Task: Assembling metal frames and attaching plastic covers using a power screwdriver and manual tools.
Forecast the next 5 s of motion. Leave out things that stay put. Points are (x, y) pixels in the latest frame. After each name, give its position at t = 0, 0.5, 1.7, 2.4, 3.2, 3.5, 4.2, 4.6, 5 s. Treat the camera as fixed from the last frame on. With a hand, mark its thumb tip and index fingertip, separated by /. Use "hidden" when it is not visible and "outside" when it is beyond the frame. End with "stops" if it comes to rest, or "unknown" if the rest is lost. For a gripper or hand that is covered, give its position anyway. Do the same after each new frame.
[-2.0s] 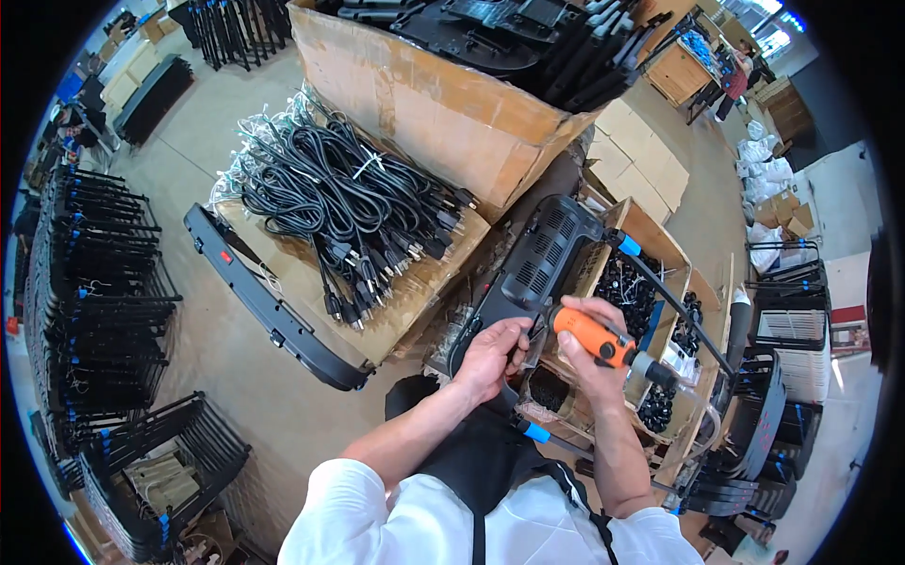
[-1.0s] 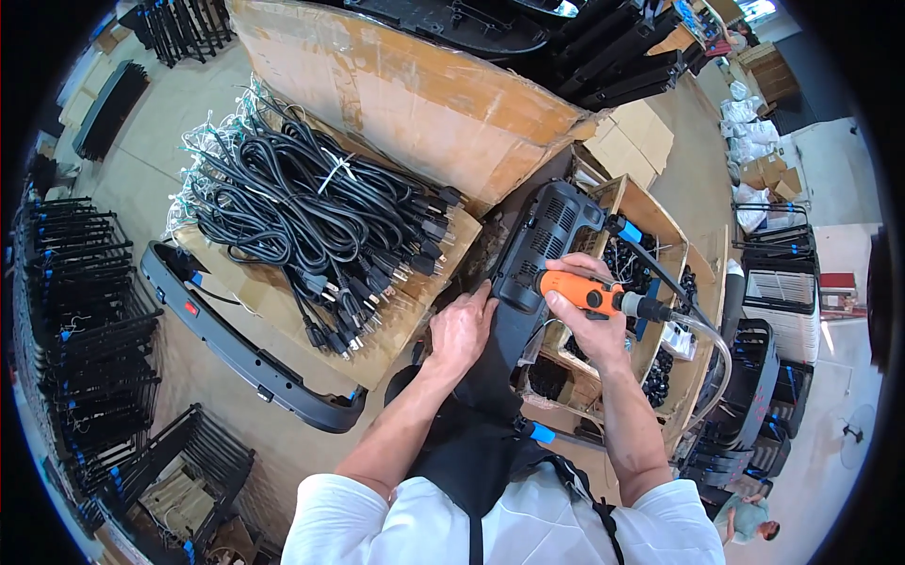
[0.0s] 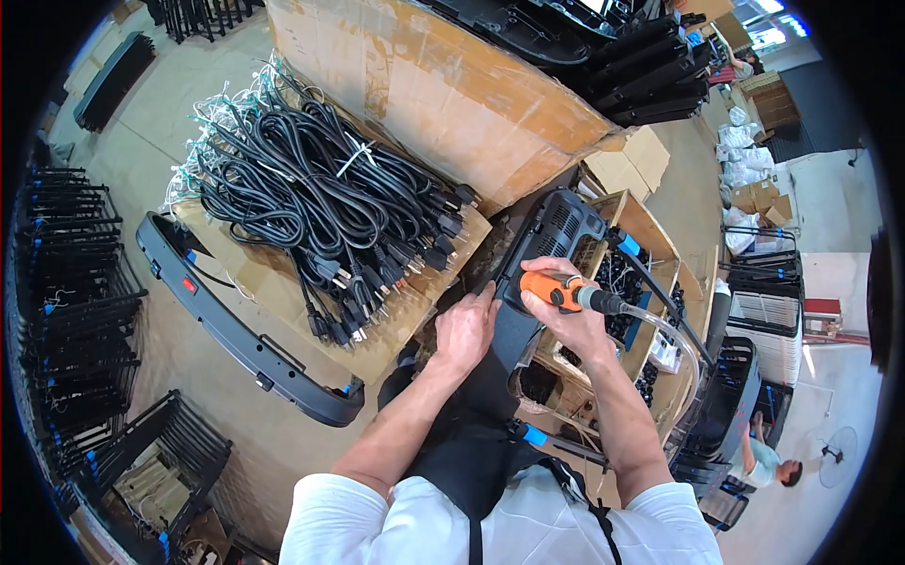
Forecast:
orange power screwdriver: (559, 291) (581, 304) (613, 457) (591, 462) (601, 461) (583, 461) (546, 448) (550, 443) (560, 463)
black metal frame with vented plastic cover: (530, 261) (528, 273) (516, 299) stops
handful of small black screws: hidden hidden (520, 447) (502, 422) hidden hidden hidden hidden (478, 432)
left hand: (497, 305)/(492, 285) (493, 304)/(489, 291) (532, 428)/(538, 429) (507, 399)/(516, 401) (466, 426)/(476, 424) (478, 398)/(482, 388) (438, 385)/(444, 387) (476, 415)/(483, 416) (479, 406)/(487, 416)
right hand: (527, 299)/(531, 271) (541, 308)/(553, 270) (592, 461)/(610, 438) (563, 466)/(585, 440) (572, 461)/(594, 434) (552, 464)/(568, 437) (521, 452)/(524, 430) (523, 449)/(526, 430) (531, 465)/(540, 440)

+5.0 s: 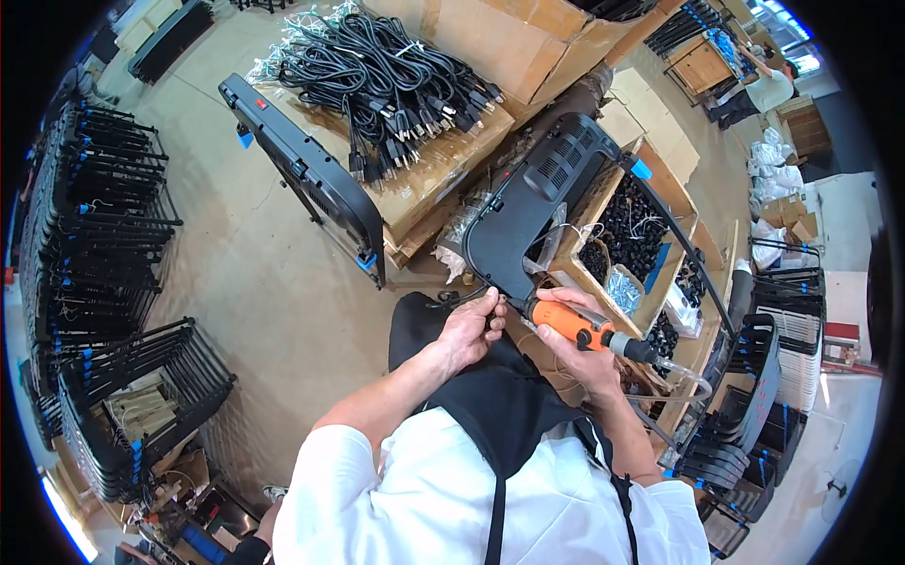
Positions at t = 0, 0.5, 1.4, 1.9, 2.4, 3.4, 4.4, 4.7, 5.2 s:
orange power screwdriver: (577, 328) (570, 324) (544, 216) (525, 218) (551, 229) (552, 318) (525, 294) (531, 292) (534, 303)
left hand: (494, 290)/(501, 302) (490, 284)/(502, 291) (487, 290)/(493, 298) (485, 282)/(494, 287) (477, 280)/(486, 294) (485, 289)/(501, 296) (549, 327)/(552, 284) (528, 317)/(528, 293) (446, 287)/(462, 293)
right hand: (544, 330)/(555, 294) (536, 327)/(545, 291) (510, 225)/(519, 190) (494, 227)/(495, 202) (515, 236)/(522, 200) (521, 317)/(532, 282) (509, 305)/(508, 278) stops

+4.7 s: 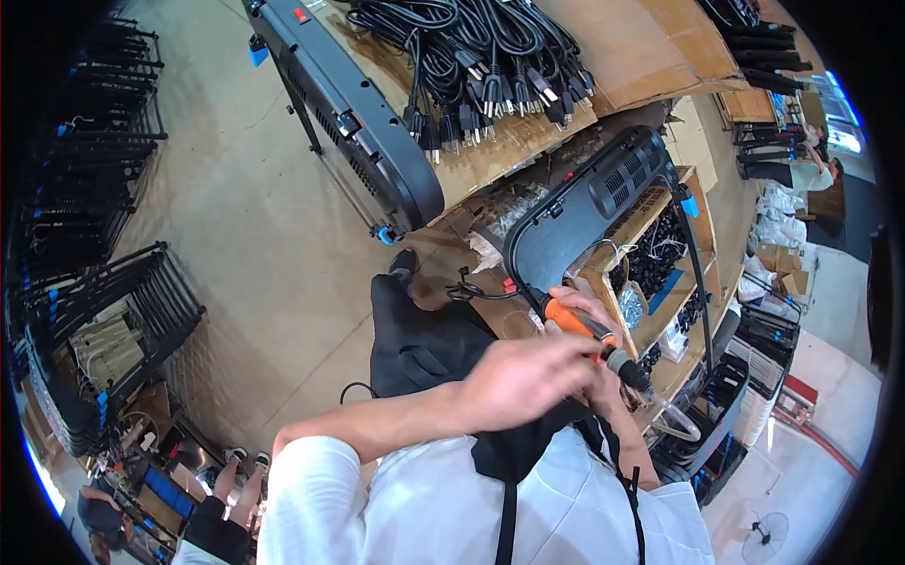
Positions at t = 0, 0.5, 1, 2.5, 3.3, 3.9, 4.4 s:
orange power screwdriver: (580, 326) (578, 336) (580, 322) (687, 340) (735, 203) (721, 190) (718, 190)
handful of small black screws: hidden hidden hidden (605, 276) (634, 239) (637, 227) (640, 219)
left hand: (586, 372)/(592, 346) (482, 287)/(497, 296) (510, 281)/(509, 307) (620, 252)/(623, 262) (642, 217)/(649, 227) (646, 207)/(649, 214) (649, 196)/(653, 204)
right hand: (550, 334)/(562, 303) (548, 328)/(562, 296) (552, 318)/(568, 291) (678, 329)/(690, 309) (721, 192)/(728, 182) (707, 185)/(711, 175) (700, 188)/(705, 180)

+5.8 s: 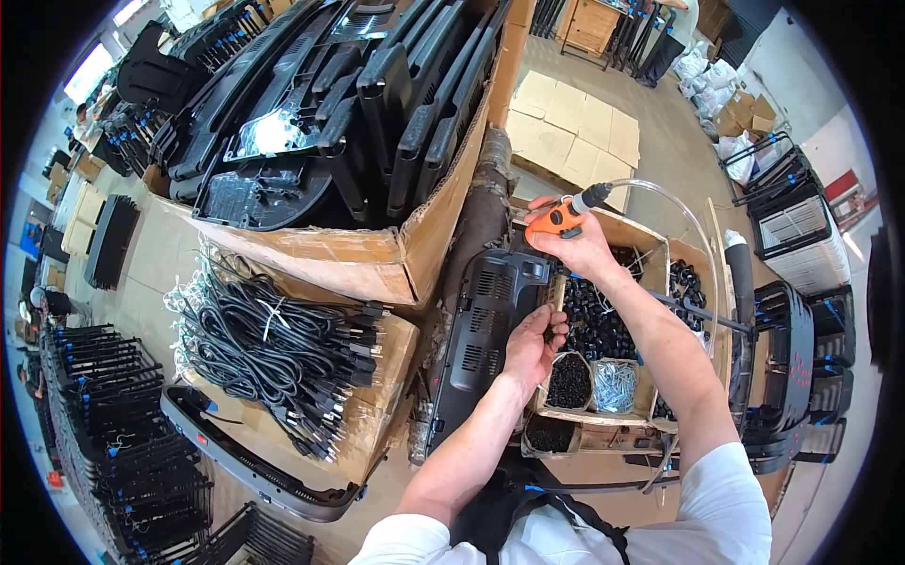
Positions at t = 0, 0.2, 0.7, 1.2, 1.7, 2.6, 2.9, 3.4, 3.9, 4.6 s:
orange power screwdriver: (560, 216) (550, 213) (540, 216) (564, 248) (535, 259) (499, 249) (539, 252) (704, 448) (726, 509) (602, 442)
black metal frame with vented plastic cover: (481, 336) (481, 336) (476, 338) (459, 344) (452, 357) (473, 366) stops
handful of small black screws: (549, 333) (545, 338) (529, 335) (507, 308) (497, 304) (537, 404) (523, 418) (536, 438) hidden hidden
left hand: (544, 307)/(553, 307) (538, 311)/(548, 310) (517, 305)/(530, 310) (484, 284)/(498, 283) (471, 284)/(488, 281) (528, 386)/(538, 382) (519, 398)/(526, 397) (541, 420)/(549, 422) (560, 471)/(536, 470) (558, 466)/(527, 471)
right hand: (533, 239)/(534, 210) (525, 239)/(523, 213) (522, 247)/(518, 228) (531, 276)/(529, 234) (502, 284)/(500, 244) (475, 279)/(471, 257) (503, 275)/(506, 236) (681, 439)/(698, 411) (703, 512)/(709, 490) (603, 439)/(594, 434)

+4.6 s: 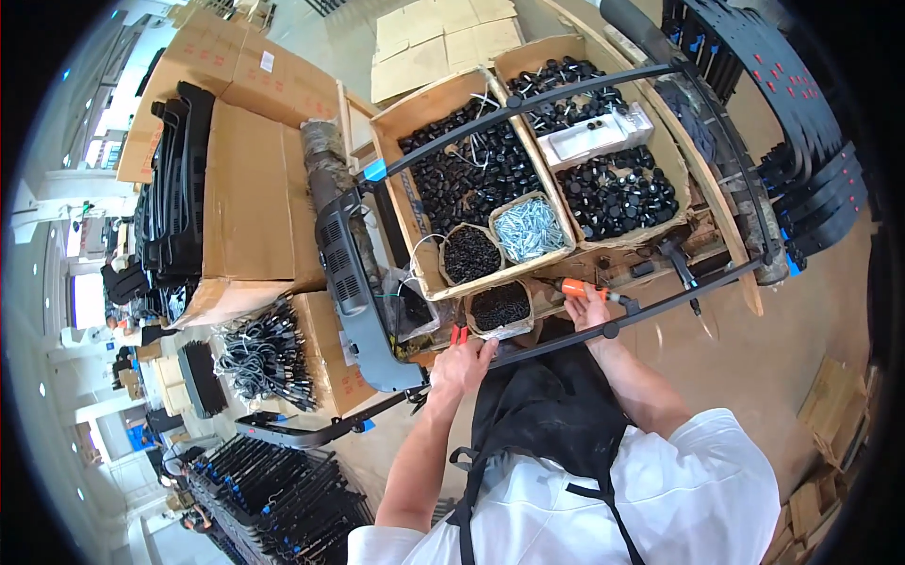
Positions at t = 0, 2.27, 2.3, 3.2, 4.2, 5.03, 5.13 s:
black metal frame with vented plastic cover: (353, 294) (195, 354) (207, 346) (379, 336) (355, 366) stops
left hand: (495, 342)/(479, 358) (273, 502)/(273, 487) (273, 499)/(273, 485) (295, 421)/(285, 416) (279, 421)/(263, 407) (309, 461)/(286, 453) (309, 454)/(285, 447)
right hand: (590, 286)/(581, 285) (307, 525)/(285, 506) (344, 515)/(318, 504) (423, 419)/(417, 409) (473, 412)/(477, 394) (530, 401)/(532, 394) (527, 399)/(530, 393)

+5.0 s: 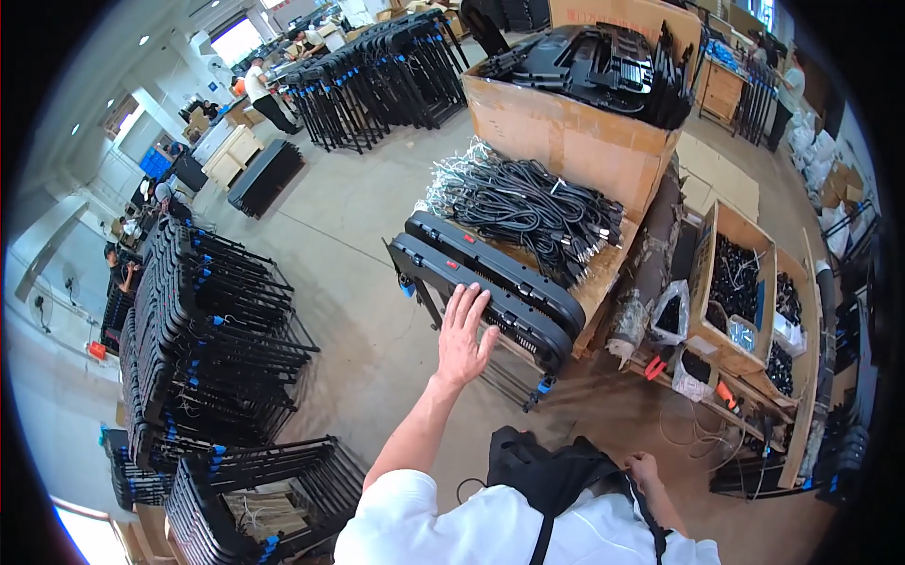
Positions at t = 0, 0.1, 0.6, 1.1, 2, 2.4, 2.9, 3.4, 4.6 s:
black metal frame with blue clips: hidden hidden hidden hidden hidden hidden (770, 535) (772, 510) (767, 324)
left hand: (497, 328)/(486, 294) (503, 323)/(492, 289) (499, 394)/(494, 390) (564, 396)/(556, 392) (640, 402)/(626, 400) (791, 485)/(786, 482) (765, 564)/(761, 562) (765, 537)/(763, 532) (632, 300)/(623, 303)
right hand: (627, 460)/(627, 457) (629, 456)/(629, 454) (629, 494)/(630, 492) (750, 496)/(745, 497) unknown

